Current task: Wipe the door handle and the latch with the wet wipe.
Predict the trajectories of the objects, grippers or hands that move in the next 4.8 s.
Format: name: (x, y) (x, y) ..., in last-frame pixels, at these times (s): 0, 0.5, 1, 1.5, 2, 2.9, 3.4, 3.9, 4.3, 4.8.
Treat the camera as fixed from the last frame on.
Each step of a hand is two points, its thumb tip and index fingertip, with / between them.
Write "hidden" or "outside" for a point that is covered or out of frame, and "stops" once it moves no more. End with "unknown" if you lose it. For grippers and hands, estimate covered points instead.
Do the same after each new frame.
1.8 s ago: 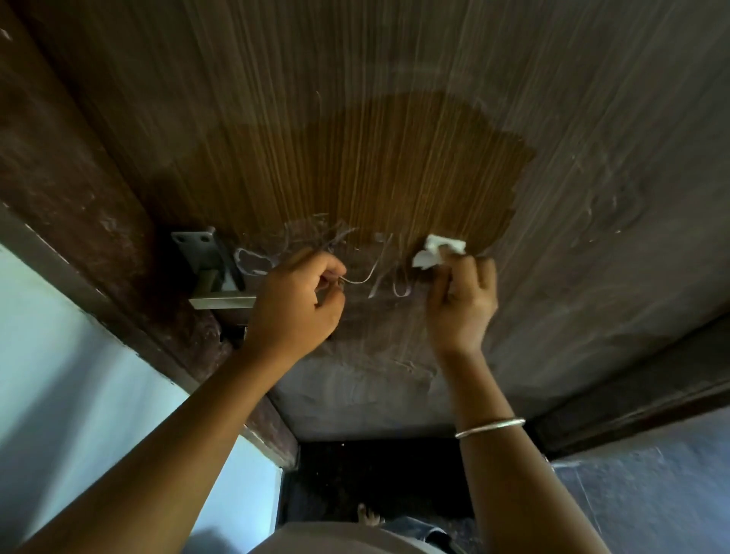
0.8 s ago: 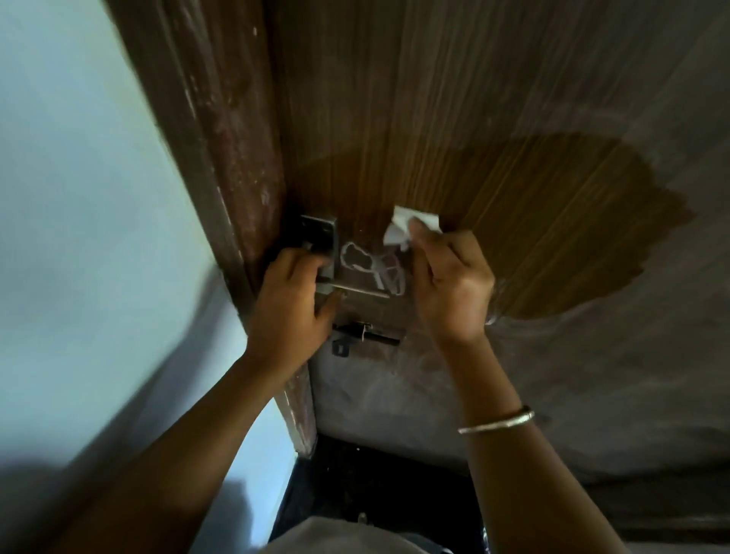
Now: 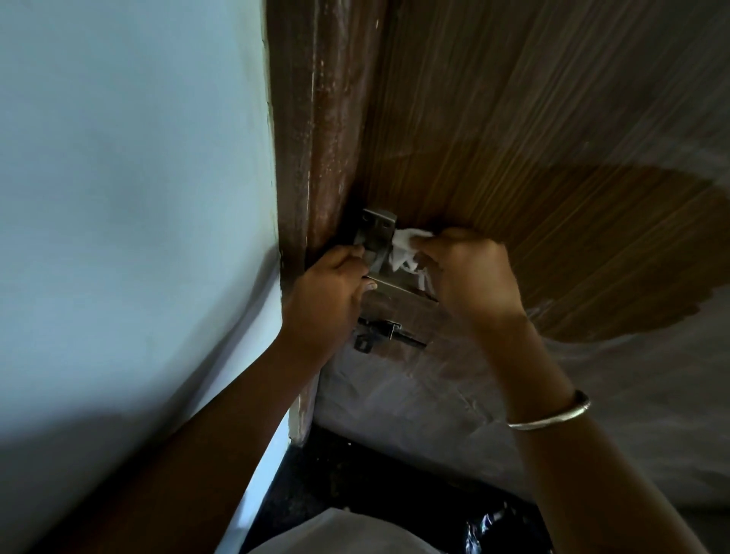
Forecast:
white wet wipe: (407, 248) (445, 269) (444, 259) (399, 259) (396, 257) (462, 303) (529, 302) (555, 334) (532, 341) (458, 302)
left hand: (364, 278)/(362, 270) (364, 282)/(362, 272) (357, 286)/(361, 267) (355, 290)/(362, 264) (351, 290)/(364, 263) (349, 292)/(362, 264) (365, 300)/(369, 270) (410, 324)/(421, 289) (405, 314)/(420, 291) (375, 298)/(407, 284)
right hand: (428, 254)/(413, 238) (465, 287)/(455, 264) (419, 306)/(408, 291) (394, 317)/(389, 275) (380, 312)/(385, 269) (425, 349)/(465, 309) (447, 320)/(518, 305) (463, 326)/(541, 331) (448, 336)/(520, 340) (393, 342)/(446, 308)

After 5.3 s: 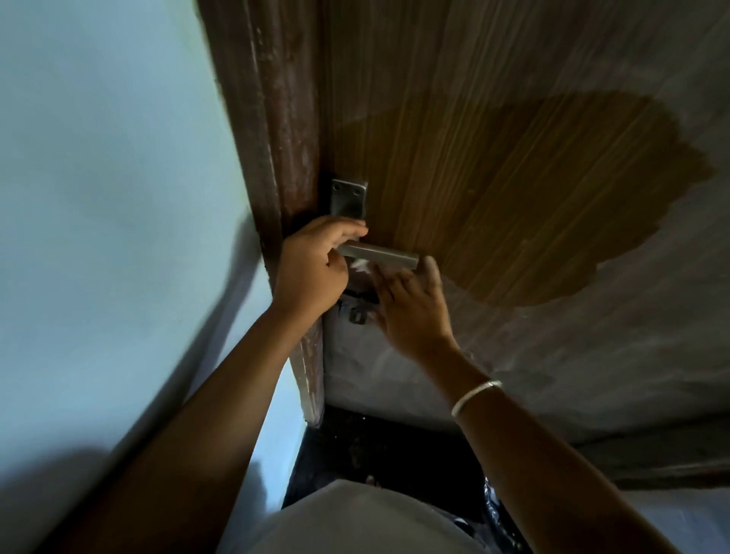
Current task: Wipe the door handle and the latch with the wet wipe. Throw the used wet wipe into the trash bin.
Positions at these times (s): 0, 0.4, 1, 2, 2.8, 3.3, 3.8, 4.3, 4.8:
white wet wipe: (360, 266) hidden hidden (658, 185) (557, 104) (333, 58) (420, 175) (337, 249) (448, 304)
left hand: (333, 249)/(361, 223) (337, 254)/(362, 223) (345, 255)/(370, 233) (424, 272)/(424, 248) (361, 254)/(372, 228) (350, 251)/(353, 238) (332, 254)/(343, 241) (323, 261)/(329, 259) (445, 311)/(461, 269)
right hand: (377, 311)/(383, 266) (358, 311)/(363, 264) (361, 316)/(369, 276) (552, 223)/(645, 194) (466, 158)/(556, 112) (281, 158)/(327, 84) (438, 205)/(426, 177) (348, 261)/(334, 249) (463, 315)/(443, 296)

